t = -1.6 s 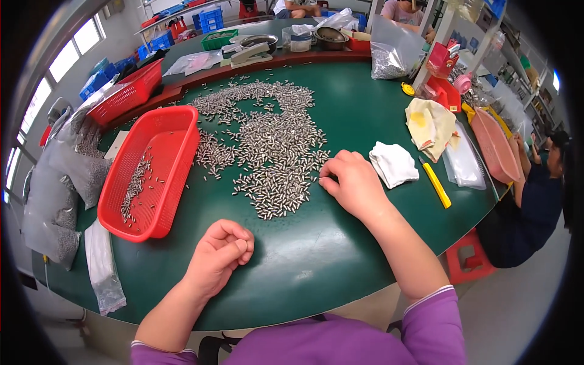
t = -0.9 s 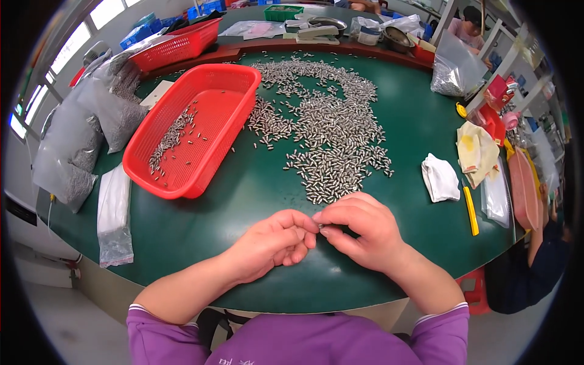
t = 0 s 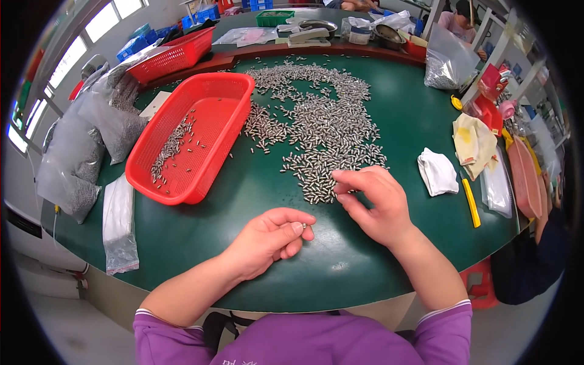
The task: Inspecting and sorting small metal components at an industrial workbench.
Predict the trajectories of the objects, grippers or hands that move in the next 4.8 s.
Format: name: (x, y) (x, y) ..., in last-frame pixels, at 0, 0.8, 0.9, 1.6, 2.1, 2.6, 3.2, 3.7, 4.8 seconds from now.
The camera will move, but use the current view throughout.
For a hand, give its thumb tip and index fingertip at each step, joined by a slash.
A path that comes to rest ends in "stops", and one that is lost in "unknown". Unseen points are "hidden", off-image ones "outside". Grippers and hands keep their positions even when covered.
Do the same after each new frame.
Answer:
yellow utility knife: (471, 202) (466, 194) (463, 195) (362, 297) (351, 294) (354, 295) (413, 254) (421, 208) (421, 208)
small metal component: (304, 225) (312, 239) (325, 257) (333, 277) (331, 279) (332, 282) (325, 278) (305, 210) (312, 221)
left hand: (300, 224)/(311, 223) (306, 242)/(307, 235) (320, 259)/(320, 251) (326, 279)/(324, 274) (324, 280)/(319, 279) (326, 285)/(322, 284) (322, 280)/(318, 276) (302, 206)/(302, 215) (310, 217)/(314, 218)
right hand: (343, 196)/(335, 174) (465, 201)/(473, 194) (464, 204)/(470, 200) (366, 323)/(375, 295) (357, 325)/(359, 297) (363, 327)/(360, 298) (404, 292)/(414, 263) (368, 291)/(366, 279) (384, 211)/(386, 202)

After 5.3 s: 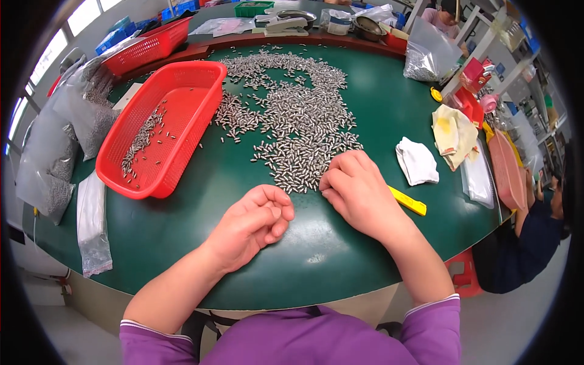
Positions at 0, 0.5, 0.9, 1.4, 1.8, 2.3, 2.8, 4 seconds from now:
yellow utility knife: (404, 200) (404, 200) (404, 200) (404, 200) (404, 200) (404, 200) (397, 199) (336, 296)
small metal component: (321, 189) (300, 225) (302, 225) (301, 227) (301, 224) (285, 216) (303, 241) (308, 280)
left hand: (278, 211)/(287, 200) (299, 227)/(300, 220) (294, 225)/(296, 223) (296, 227)/(298, 224) (293, 222)/(301, 223) (282, 215)/(286, 216) (298, 248)/(295, 241) (300, 282)/(296, 283)
right hand: (328, 195)/(327, 188) (306, 229)/(304, 218) (309, 226)/(308, 217) (307, 226)/(303, 218) (309, 224)/(306, 215) (332, 185)/(330, 176) (400, 211)/(406, 198) (340, 322)/(339, 293)

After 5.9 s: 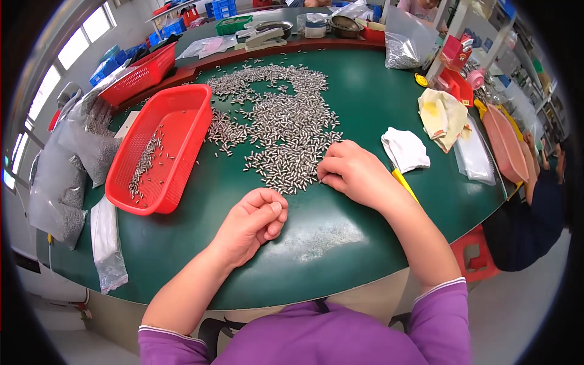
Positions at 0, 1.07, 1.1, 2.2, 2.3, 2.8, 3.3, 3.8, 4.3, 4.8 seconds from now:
small metal component: (320, 179) (300, 218) (300, 218) hidden hidden hidden hidden hidden hidden hidden
small metal component: hidden hidden hidden (319, 181) (319, 181) (303, 206) (298, 217) (293, 216) hidden hidden
small metal component: hidden hidden hidden hidden hidden hidden hidden hidden (315, 187) (300, 218)
left hand: (278, 204)/(278, 203) (291, 218)/(298, 219) (292, 219)/(299, 220) (276, 211)/(295, 209) (277, 210)/(295, 209) (291, 216)/(301, 212) (295, 215)/(299, 219) (290, 213)/(300, 218) (287, 216)/(294, 212) (295, 217)/(298, 218)
right hand: (328, 180)/(326, 176) (302, 218)/(298, 211) (302, 219)/(298, 212) (325, 184)/(325, 177) (327, 181)/(325, 175) (307, 205)/(307, 200) (306, 208)/(300, 201) (324, 181)/(321, 176) (323, 187)/(322, 181) (303, 217)/(298, 210)

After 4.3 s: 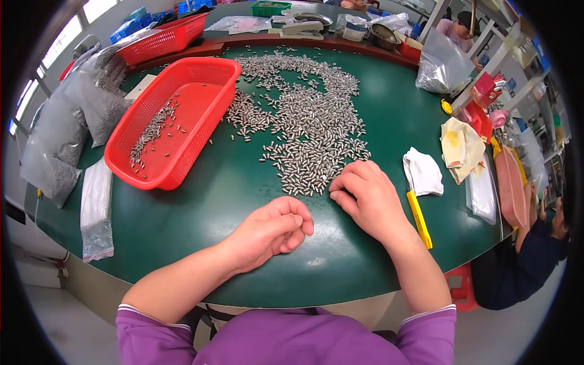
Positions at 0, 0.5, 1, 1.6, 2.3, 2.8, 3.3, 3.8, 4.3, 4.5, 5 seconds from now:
small metal component: (330, 193) (313, 223) (303, 216) hidden hidden hidden hidden hidden hidden hidden hidden
small metal component: hidden hidden hidden (325, 197) (311, 223) (302, 216) (298, 223) (307, 225) (307, 223) (307, 220) (313, 222)
left hand: (300, 219)/(307, 215) (308, 221)/(310, 222) (299, 213)/(311, 220) (292, 209)/(309, 212) (310, 223)/(311, 222) (297, 215)/(313, 218) (292, 220)/(315, 209) (305, 218)/(317, 209) (305, 213)/(320, 217) (302, 209)/(311, 220) (306, 215)/(310, 223)
right hand: (338, 195)/(339, 189) (316, 223)/(312, 214) (339, 186)/(333, 178) (334, 199)/(334, 193) (313, 224)/(307, 215) (343, 183)/(339, 175) (328, 204)/(325, 194) (319, 225)/(311, 217) (311, 226)/(312, 215) (309, 221)/(314, 211) (316, 224)/(318, 216)

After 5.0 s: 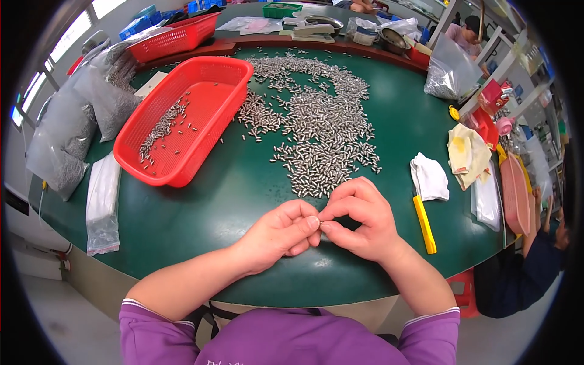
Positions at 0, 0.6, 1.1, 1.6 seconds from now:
yellow utility knife: (424, 224) (424, 224) (418, 218) (375, 305)
small metal component: (320, 224) (314, 213) (311, 226) (328, 268)
left hand: (314, 216)/(317, 224) (309, 210)/(312, 216) (308, 227)/(306, 222) (322, 271)/(321, 262)
right hand: (323, 225)/(326, 217) (422, 163)/(418, 152) (416, 227)/(423, 215) (375, 319)/(391, 296)

